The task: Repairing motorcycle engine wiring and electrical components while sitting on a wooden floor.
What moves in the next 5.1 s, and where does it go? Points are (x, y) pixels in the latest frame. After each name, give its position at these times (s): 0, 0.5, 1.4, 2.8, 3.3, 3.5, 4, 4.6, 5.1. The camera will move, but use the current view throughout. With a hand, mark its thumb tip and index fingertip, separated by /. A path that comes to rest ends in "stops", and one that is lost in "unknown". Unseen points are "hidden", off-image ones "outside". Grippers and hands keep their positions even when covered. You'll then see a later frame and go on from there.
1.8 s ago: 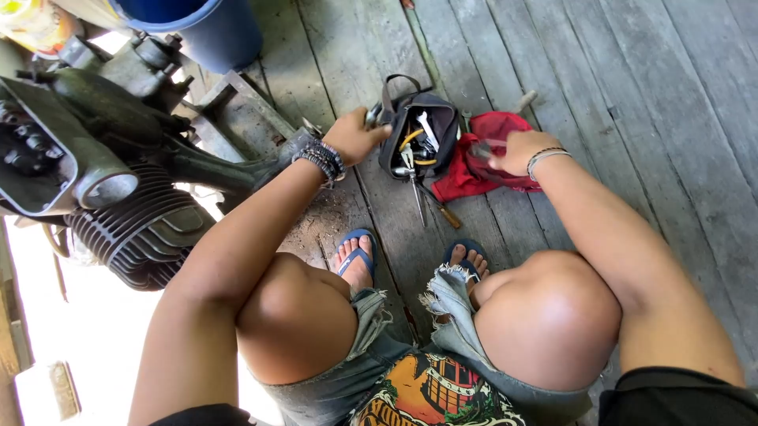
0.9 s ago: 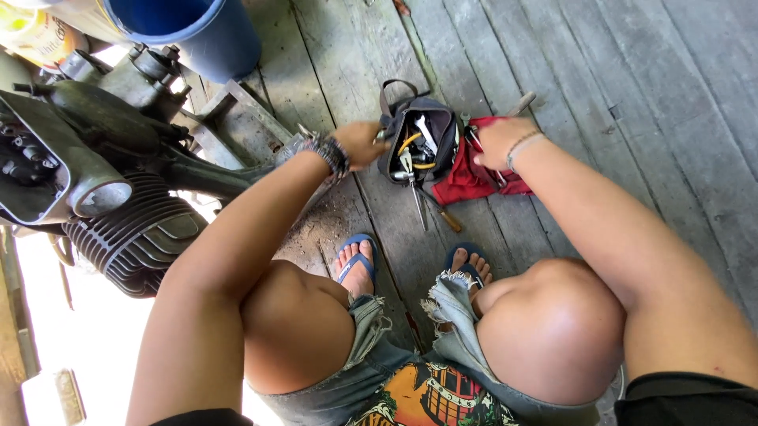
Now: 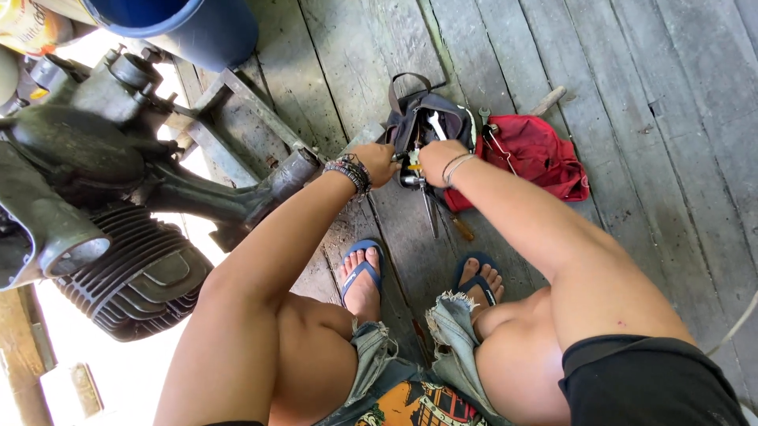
spark plug: (398, 157) hidden hidden hidden hidden hidden (387, 106) (367, 162) hidden
black zippered tool bag: (429, 136) (429, 136) (428, 157) (434, 147) (437, 142) (435, 140) (423, 187) (423, 187) (436, 146)
yellow-handled pliers: (416, 163) (463, 157) (455, 168) (448, 169) (458, 181) (471, 162) (485, 62) (433, 164) (465, 143)
left hand: (398, 164)/(383, 163) (402, 195)/(399, 180) (399, 188)/(392, 188) (407, 191)/(405, 180) (421, 168)/(411, 166) (421, 147)/(417, 151) (396, 126)/(418, 113) (384, 178)/(400, 166) (407, 171)/(401, 174)
right hand: (423, 175)/(433, 169) (470, 151)/(473, 151) (457, 154)/(465, 153) (465, 153)/(467, 150) (465, 160)/(472, 158) (459, 134)/(474, 137) (483, 90)/(515, 105) (435, 197)/(446, 216) (482, 169)/(493, 162)

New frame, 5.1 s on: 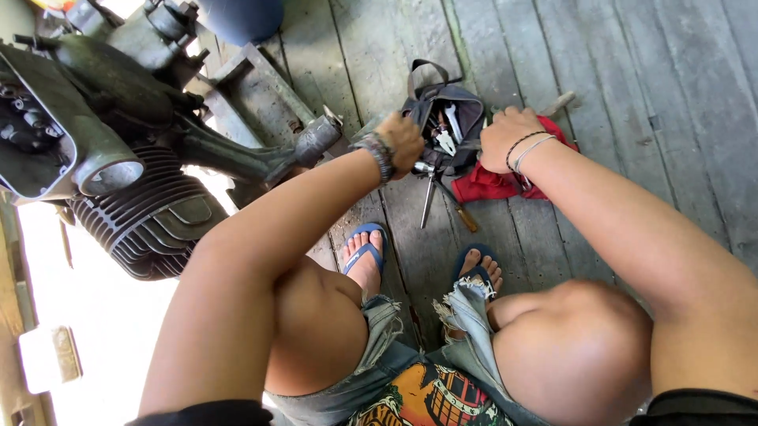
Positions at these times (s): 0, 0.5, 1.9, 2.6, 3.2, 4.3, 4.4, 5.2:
yellow-handled pliers: (475, 123) (486, 122) (442, 134) stops
left hand: (416, 147)/(409, 150) (383, 178)/(390, 162) (395, 168)/(394, 158) (408, 177)/(407, 167) (409, 182)/(409, 169) (409, 178)/(410, 167) (410, 177)/(409, 167) (425, 142)/(416, 137)
right hand: (488, 152)/(498, 147) (449, 154)/(440, 131) (451, 135)/(454, 135) (446, 137)/(446, 136) (451, 148)/(452, 146) (434, 141)/(434, 142) (438, 143)/(438, 138) (450, 97)/(451, 96)

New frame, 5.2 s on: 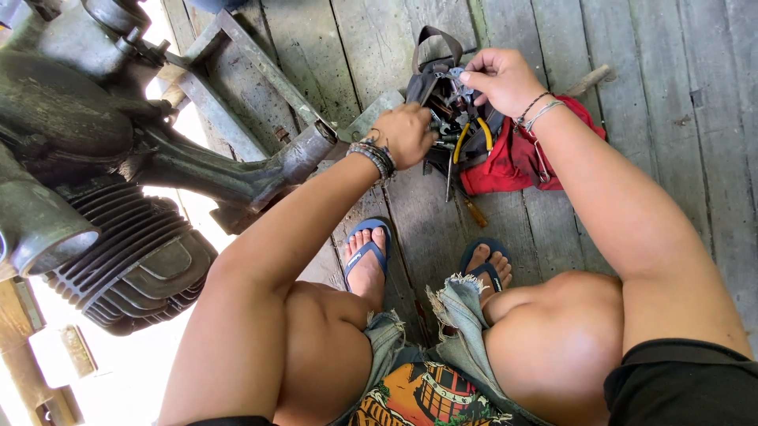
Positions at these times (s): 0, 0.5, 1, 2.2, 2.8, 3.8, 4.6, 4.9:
spark plug: hidden (431, 102) (419, 106) (421, 86) (410, 68) (414, 80) (416, 86) (420, 88)
flat grey gasket: (459, 83) (456, 96) (475, 100) (455, 111) (464, 92) (451, 94) (458, 110) (452, 109)
left hand: (434, 134)/(423, 127) (434, 122)/(428, 115) (418, 123)/(416, 110) (435, 109)/(426, 100) (427, 93)/(419, 75) (428, 103)/(422, 91) (424, 112)/(421, 99) (427, 117)/(424, 102)
right hand: (466, 78)/(466, 77) (466, 94)/(469, 96) (485, 89)/(485, 89) (472, 113)/(467, 117) (486, 62)/(461, 80) (470, 95)/(460, 80) (463, 105)/(462, 101) (462, 107)/(460, 105)

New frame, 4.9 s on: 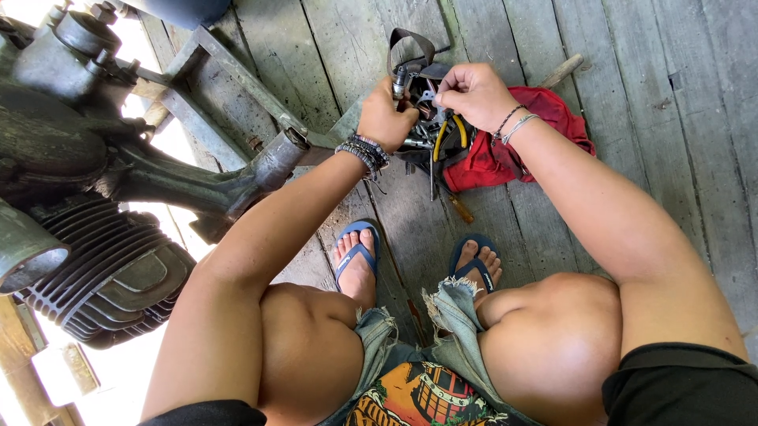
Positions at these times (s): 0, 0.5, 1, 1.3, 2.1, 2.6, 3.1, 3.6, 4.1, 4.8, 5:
black zippered tool bag: (434, 122) (434, 122) (427, 104) (424, 111) (423, 112) (420, 109) (426, 115) (426, 115) (421, 113) (427, 107) (422, 111)
flat grey gasket: (431, 102) (443, 70) hidden hidden (446, 105) (471, 89) (525, 112) stops
left hand: (408, 111)/(404, 97) (403, 121)/(398, 108) (390, 180)/(394, 166) (393, 174)/(394, 162) (389, 177)/(392, 161) (388, 174)/(390, 158) (384, 176)/(387, 160) (401, 153)/(392, 148) (385, 168)/(387, 159) (399, 170)/(400, 166) (399, 160)/(400, 153)
right hand: (442, 100)/(440, 97) (466, 82)/(474, 79) (438, 117)/(433, 113) (441, 115)/(436, 113) (455, 114)/(442, 108) (515, 85)/(494, 80) (564, 110)/(546, 106) (527, 71)/(521, 68) (433, 127)/(429, 118) (435, 139)/(427, 143) (437, 143)/(428, 132)

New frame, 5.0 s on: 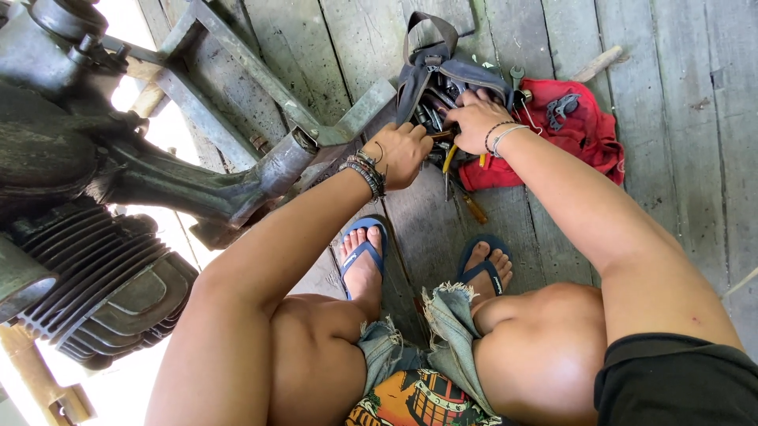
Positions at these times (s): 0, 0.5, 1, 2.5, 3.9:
black zippered tool bag: (448, 104) (445, 107) (448, 101) (466, 95) (495, 237)
small bundle of rings and gaskets: hidden hidden hidden (459, 91) (517, 184)
left hand: (417, 155)/(419, 147) (413, 166)/(412, 146) (406, 159)/(406, 138) (426, 149)/(424, 131) (491, 210)/(467, 209)
right hand: (459, 136)/(449, 122) (454, 140)/(440, 133) (457, 132)/(449, 117) (460, 100)/(462, 95) (540, 171)/(522, 160)

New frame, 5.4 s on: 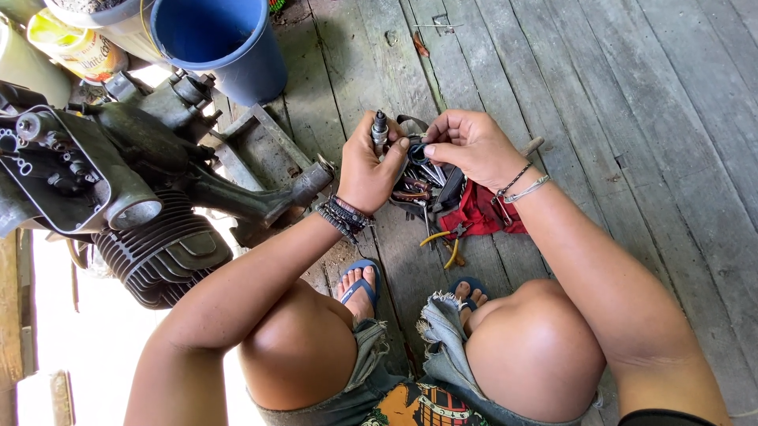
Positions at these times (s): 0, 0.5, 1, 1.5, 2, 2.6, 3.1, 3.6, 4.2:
spark plug: (379, 129) (378, 126) (381, 126) (402, 142) (390, 131) (374, 120) (365, 115) (385, 127) (379, 125)
small bundle of rings and gaskets: (417, 147) (415, 145) (417, 142) (422, 148) (419, 151) (411, 138) (407, 130) (415, 136) (412, 135)
left hand: (402, 141)/(392, 140) (405, 150)/(389, 137) (402, 152)/(391, 139) (412, 160)/(411, 142) (411, 157)/(402, 142) (396, 138)/(385, 130) (388, 135)/(376, 125) (406, 144)/(396, 135) (401, 142)/(389, 133)
right hand: (428, 149)/(428, 137) (429, 148)/(428, 136) (429, 141)/(423, 131) (449, 137)/(446, 139) (434, 147)/(423, 140) (420, 156)/(422, 150) (430, 132)/(433, 121) (435, 117)/(429, 124) (442, 109)/(439, 115)

